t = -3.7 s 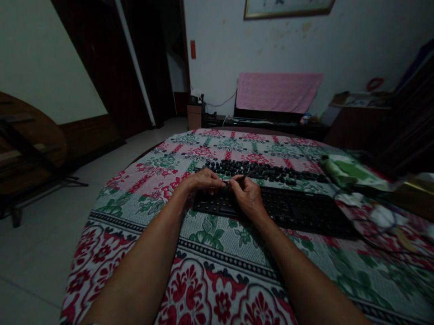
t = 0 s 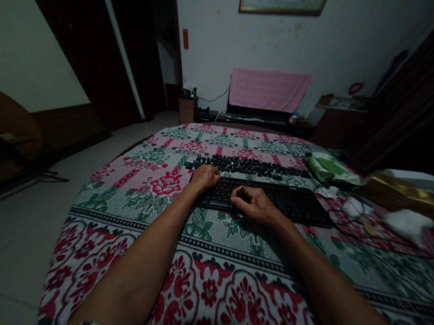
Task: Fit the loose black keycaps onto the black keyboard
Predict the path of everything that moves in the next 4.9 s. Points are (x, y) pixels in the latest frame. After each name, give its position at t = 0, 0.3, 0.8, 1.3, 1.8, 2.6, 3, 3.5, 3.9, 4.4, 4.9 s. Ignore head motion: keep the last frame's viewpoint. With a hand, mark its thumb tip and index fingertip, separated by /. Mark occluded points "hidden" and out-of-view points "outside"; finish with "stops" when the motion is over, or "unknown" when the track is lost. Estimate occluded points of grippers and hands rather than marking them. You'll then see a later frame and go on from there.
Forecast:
black-handled keycap puller: (239, 192) (236, 194) (235, 191) (239, 190) (239, 190) (238, 189) (235, 190) (233, 190) (236, 188) (229, 193) (239, 185)
right hand: (233, 197)/(232, 199) (230, 200)/(230, 201) (230, 196)/(229, 198) (232, 192)/(231, 195) (232, 193)/(231, 195) (233, 194)/(230, 195) (228, 195)/(227, 196) (226, 195)/(226, 195) (230, 191)/(228, 194) (224, 200)/(224, 201) (231, 188)/(231, 191)

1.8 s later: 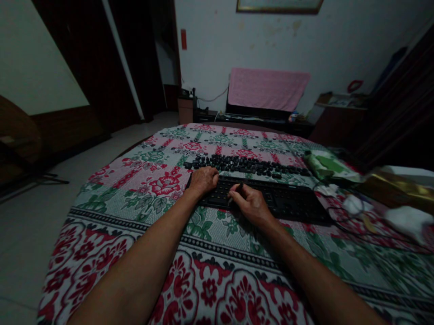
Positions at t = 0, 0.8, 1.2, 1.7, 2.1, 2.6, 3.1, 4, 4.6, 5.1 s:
black-handled keycap puller: (238, 190) (237, 188) (234, 189) (232, 189) (235, 187) (228, 193) (238, 185) (244, 180) (245, 179) (248, 180)
long black spacebar keycap: (216, 202) (216, 202) (216, 202) (216, 202) (216, 202) (215, 202) (221, 197) (224, 185) (229, 185) (231, 186)
left hand: (217, 175)/(217, 175) (217, 176)/(217, 175) (217, 175)/(217, 175) (217, 175)/(217, 175) (217, 175)/(217, 175) (217, 175)/(217, 175) (217, 175)/(217, 175) (226, 180)/(226, 181) (229, 179)/(227, 183) (230, 178)/(224, 184)
right hand: (231, 192)/(230, 194) (231, 193)/(229, 194) (226, 194)/(226, 196) (225, 194)/(225, 195) (229, 191)/(227, 193) (223, 200)/(223, 201) (230, 187)/(230, 190) (237, 181)/(236, 182) (239, 178)/(238, 179) (241, 176)/(238, 180)

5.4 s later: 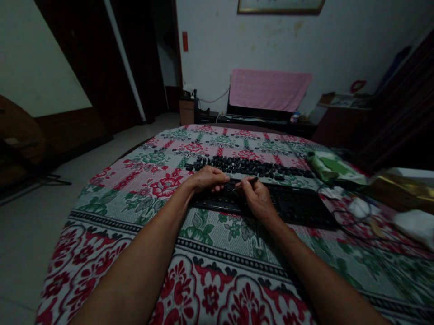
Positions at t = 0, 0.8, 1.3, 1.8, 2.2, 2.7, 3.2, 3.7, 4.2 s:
long black spacebar keycap: (230, 185) (218, 173) (221, 173) (222, 173) (222, 173) (210, 169) (219, 173) (221, 175) (222, 175)
left hand: (230, 178)/(224, 184) (214, 165)/(214, 165) (214, 167)/(218, 164) (217, 168)/(218, 168) (216, 170)/(218, 170) (204, 161)/(207, 160) (213, 170)/(216, 168) (213, 172)/(214, 172) (212, 174)/(215, 173)

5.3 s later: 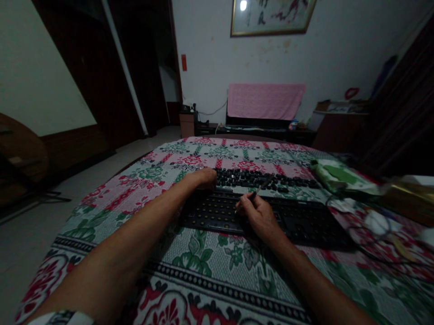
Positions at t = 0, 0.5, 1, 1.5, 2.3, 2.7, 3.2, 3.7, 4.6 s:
black-handled keycap puller: (251, 197) (251, 197) (251, 197) (250, 197) (252, 196) (262, 203) (270, 208) (267, 208) (257, 205)
black keyboard: (262, 218) (262, 218) (262, 218) (262, 218) (262, 218) (262, 218) (262, 218) (256, 218) (246, 213)
right hand: (242, 196)/(240, 203) (242, 196)/(240, 204) (242, 196)/(240, 204) (242, 196)/(240, 204) (244, 194)/(242, 201) (252, 206)/(251, 207) (260, 211)/(259, 212) (257, 211)/(256, 213) (247, 208)/(246, 209)

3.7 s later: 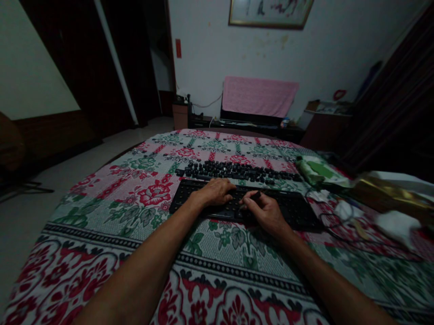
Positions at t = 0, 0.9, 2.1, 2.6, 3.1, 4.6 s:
black-handled keycap puller: (254, 197) (245, 193) (238, 203) (247, 192) (250, 189) (247, 192)
black keyboard: (244, 205) (236, 201) stops
small black keycap: hidden (230, 210) (229, 212) (232, 206) (237, 196) (230, 179)
left hand: (232, 197)/(237, 189) (228, 194)/(230, 184) (228, 194)/(229, 184) (228, 193)/(231, 185) (237, 199)/(236, 200) (229, 180)/(230, 176)
right hand: (246, 199)/(245, 201) (237, 196)/(236, 198) (231, 209)/(231, 209) (240, 193)/(240, 195) (242, 191)/(241, 192) (238, 194)/(237, 196)

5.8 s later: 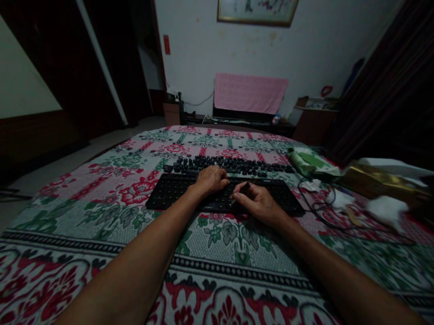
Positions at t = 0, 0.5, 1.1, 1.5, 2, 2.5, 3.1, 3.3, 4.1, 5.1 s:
black-handled keycap puller: (243, 189) (240, 192) (235, 194) (247, 184) (251, 182) (245, 185) (245, 184) (246, 184) stops
small black keycap: (232, 207) (232, 207) (229, 208) (234, 198) (239, 188) (232, 189) (220, 179) (218, 178) (228, 173) hidden
left hand: (227, 181)/(225, 179) (227, 181)/(224, 180) (227, 181)/(224, 180) (228, 181)/(224, 180) (240, 187)/(231, 193) (232, 190)/(233, 191) (217, 180)/(220, 182) (215, 179)/(218, 179) (229, 171)/(227, 172) (219, 168)/(221, 170)
right hand: (236, 194)/(235, 195) (233, 198)/(233, 199) (230, 202)/(229, 203) (237, 188)/(236, 191) (243, 182)/(242, 183) (236, 186)/(236, 188) (237, 186)/(237, 188) (237, 186)/(236, 188) (239, 184)/(237, 187) (240, 182)/(239, 186)

